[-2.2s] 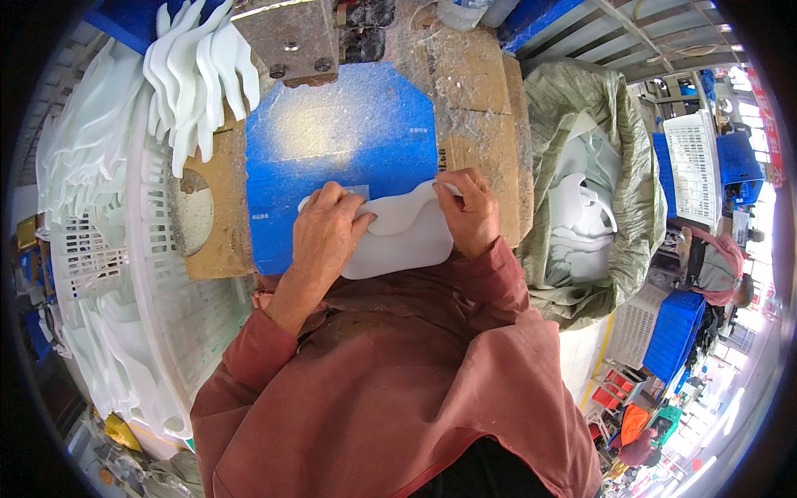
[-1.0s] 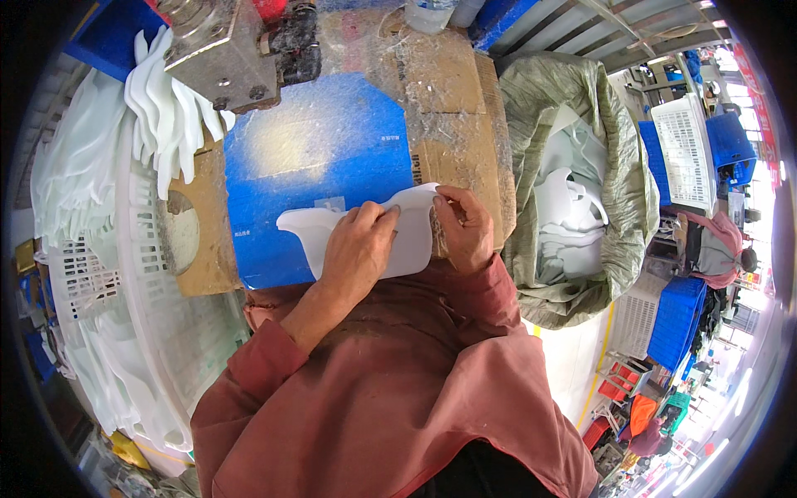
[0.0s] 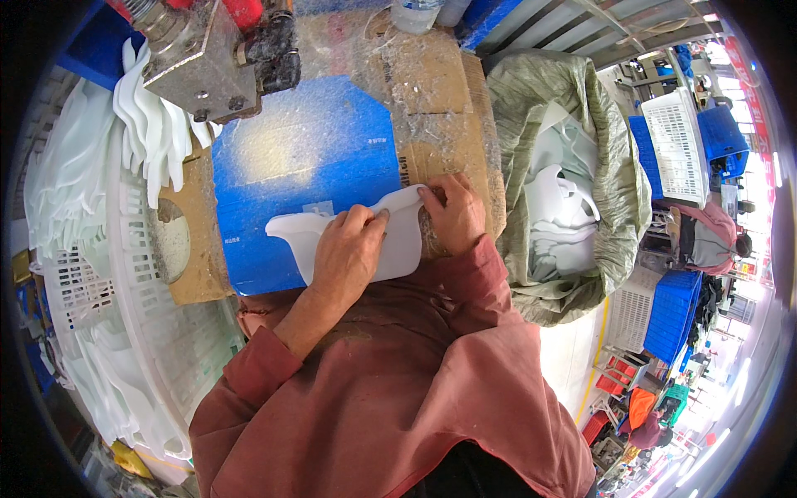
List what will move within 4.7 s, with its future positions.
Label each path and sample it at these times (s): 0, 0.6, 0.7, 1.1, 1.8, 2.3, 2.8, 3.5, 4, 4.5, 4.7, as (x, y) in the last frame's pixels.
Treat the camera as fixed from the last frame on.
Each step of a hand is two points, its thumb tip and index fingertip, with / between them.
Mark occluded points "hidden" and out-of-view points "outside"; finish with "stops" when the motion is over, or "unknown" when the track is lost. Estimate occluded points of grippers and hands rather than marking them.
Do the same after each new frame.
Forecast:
white foam panel with padded strip: (355, 242) (379, 227) (381, 223) (352, 248) (82, 361) hidden hidden hidden hidden hidden hidden
left hand: (380, 234)/(385, 214) (394, 213)/(396, 205) (394, 211)/(396, 200) (343, 237)/(318, 204) (84, 386)/(66, 364) (91, 396)/(81, 386) (57, 343)/(51, 315) (419, 284)/(426, 255) (472, 285)/(475, 255) (501, 367)/(520, 331) (472, 394)/(502, 354)
right hand: (425, 191)/(432, 188) (435, 177)/(431, 170) (432, 175)/(427, 167) (421, 216)/(403, 197) (352, 238)/(335, 217) (356, 252)/(345, 236) (525, 219)/(518, 207) (553, 216)/(551, 211) (564, 149)/(558, 143) (588, 112)/(590, 105) (655, 122)/(651, 115)

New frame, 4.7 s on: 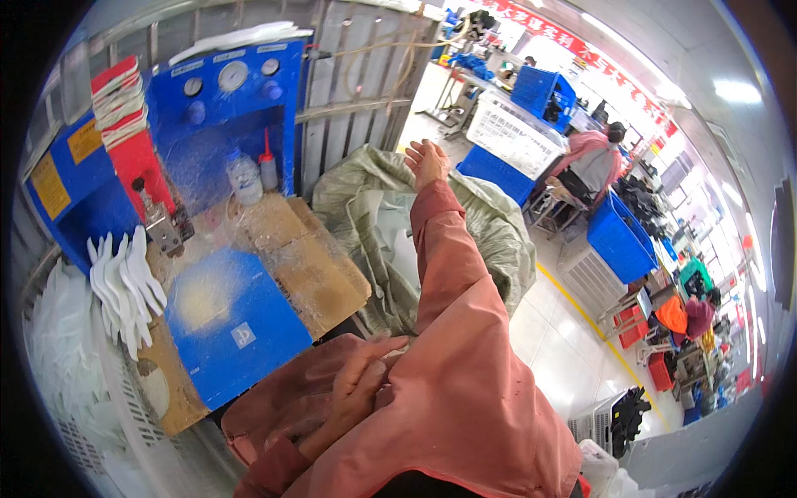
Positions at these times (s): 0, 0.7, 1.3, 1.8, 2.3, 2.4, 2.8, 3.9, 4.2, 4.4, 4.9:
green woven sack: (417, 237) (417, 237) (417, 237) (421, 252) (421, 251) (420, 249) (420, 250) (414, 268) (415, 262) (418, 261) (427, 254)
left hand: (381, 368)/(390, 335) (353, 394)/(353, 358) (362, 367)/(362, 350) (361, 354)/(363, 344) (388, 335)/(387, 332) (389, 335)/(387, 333) (393, 337)/(392, 335) (391, 345)/(392, 341) (391, 343)/(392, 339) (395, 345)/(396, 342) (397, 331)/(400, 323)
right hand: (426, 141)/(424, 139) (405, 321)/(394, 312) (456, 319)/(451, 317) (424, 323)/(433, 305) (415, 334)/(413, 333) (414, 335)/(413, 334) (396, 338)/(393, 333) (381, 343)/(374, 339) (399, 332)/(393, 329) (476, 283)/(477, 279) (526, 258)/(524, 261)

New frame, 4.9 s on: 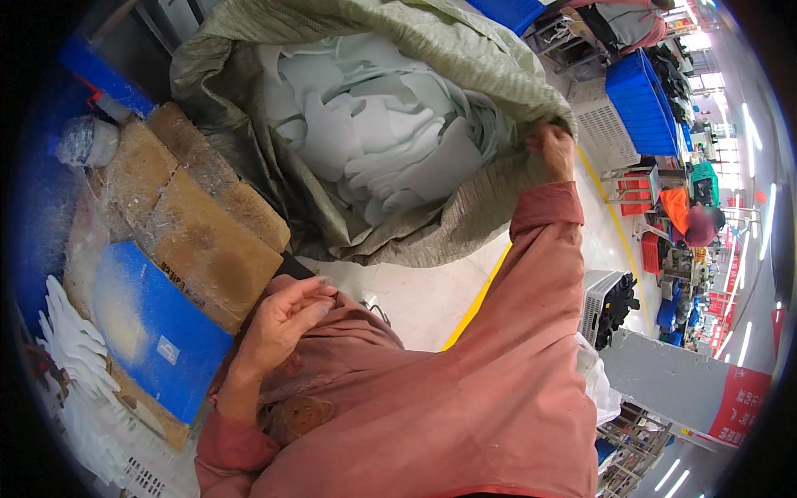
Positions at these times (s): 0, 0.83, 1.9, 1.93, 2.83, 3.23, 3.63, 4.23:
flat white winged foam panel: hidden (414, 188) (173, 388) (170, 390) (128, 411) (123, 395) (115, 361) (105, 357)
green woven sack: (374, 124) (327, 123) stops
left hand: (320, 308)/(327, 283) (254, 389)/(248, 359) (174, 416)/(166, 405) (170, 419)/(161, 406) (133, 445)/(120, 431) (125, 433)/(114, 416) (113, 404)/(105, 387) (101, 396)/(91, 378)
right hand: (537, 127)/(533, 129) (432, 192)/(437, 179) (169, 345)/(161, 330) (161, 347)/(154, 332) (103, 363)/(103, 357) (99, 341)/(96, 329) (98, 293)/(94, 280) (84, 291)/(82, 279)

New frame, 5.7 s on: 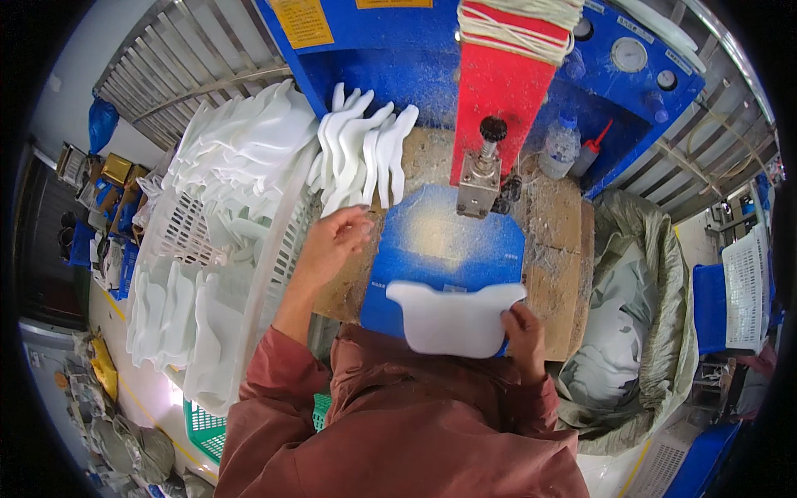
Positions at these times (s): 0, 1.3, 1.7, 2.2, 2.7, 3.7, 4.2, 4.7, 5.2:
flat white winged foam panel: (455, 321) (487, 325) (477, 320) (454, 321) (445, 323) (441, 326) (441, 327) (454, 329) (454, 328)
narrow wavy white foam strip: hidden (400, 288) (421, 303) (451, 326) (448, 325) (449, 313) (448, 306) stops
left hand: (369, 228)/(369, 210) (381, 301)/(381, 268) (407, 323)/(409, 292) (397, 315)/(385, 276) (387, 303)/(387, 290) (392, 290)/(386, 284) (424, 302)/(428, 286) (425, 301)/(423, 289) (426, 302)/(422, 292)
right hand: (510, 313)/(508, 311) (413, 340)/(434, 308) (437, 341)/(447, 325) (457, 355)/(460, 320) (454, 348)/(448, 318) (448, 327)/(446, 303) (450, 317)/(450, 307) (501, 303)/(503, 293) (499, 296)/(499, 288)

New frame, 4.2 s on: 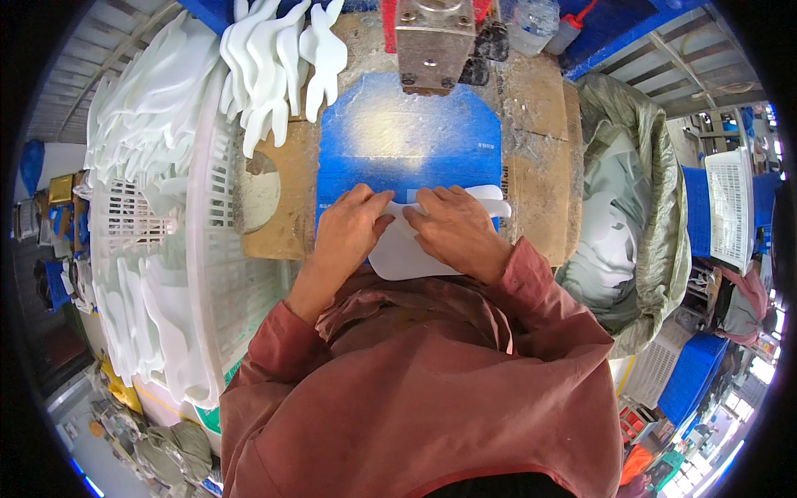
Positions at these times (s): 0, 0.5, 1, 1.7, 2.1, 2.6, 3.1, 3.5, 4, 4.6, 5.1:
flat white winged foam panel: (413, 244) (430, 244) (428, 241) (426, 233) (426, 232) (424, 232) (442, 222) (449, 210) (355, 260) (79, 315) hidden
narrow wavy white foam strip: (417, 217) (427, 219) (424, 216) (422, 210) (422, 210) (420, 209) (436, 202) (441, 187) (344, 246) (74, 312) hidden
left hand: (387, 216)/(388, 197) (388, 214)/(383, 200) (389, 215)/(383, 203) (449, 214)/(446, 192) (447, 213)/(441, 202) (445, 213)/(439, 200) (458, 202)/(453, 194) (457, 200)/(457, 181) (327, 282)/(324, 259) (79, 324)/(72, 317) unknown
right hand: (422, 231)/(419, 218) (482, 205)/(483, 193) (477, 197)/(476, 187) (489, 203)/(495, 190) (495, 199)/(499, 192) (492, 190)/(496, 184) (510, 181)/(510, 177) (503, 182)/(502, 166) (484, 228)/(462, 195) (460, 204)/(450, 196) (554, 271)/(547, 261)

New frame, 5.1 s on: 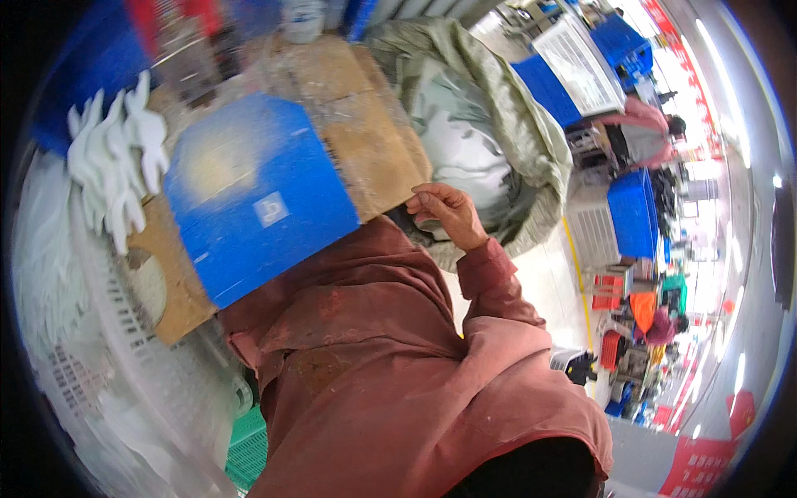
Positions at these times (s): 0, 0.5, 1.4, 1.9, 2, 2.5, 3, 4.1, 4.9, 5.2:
stack of white foam panels: hidden (475, 202) (475, 202) (483, 206) (482, 209) (470, 227) (470, 229) (513, 206) (367, 91) (361, 97)
right hand: (427, 199)/(416, 195) (491, 225)/(490, 219) (477, 229)/(489, 237) unknown

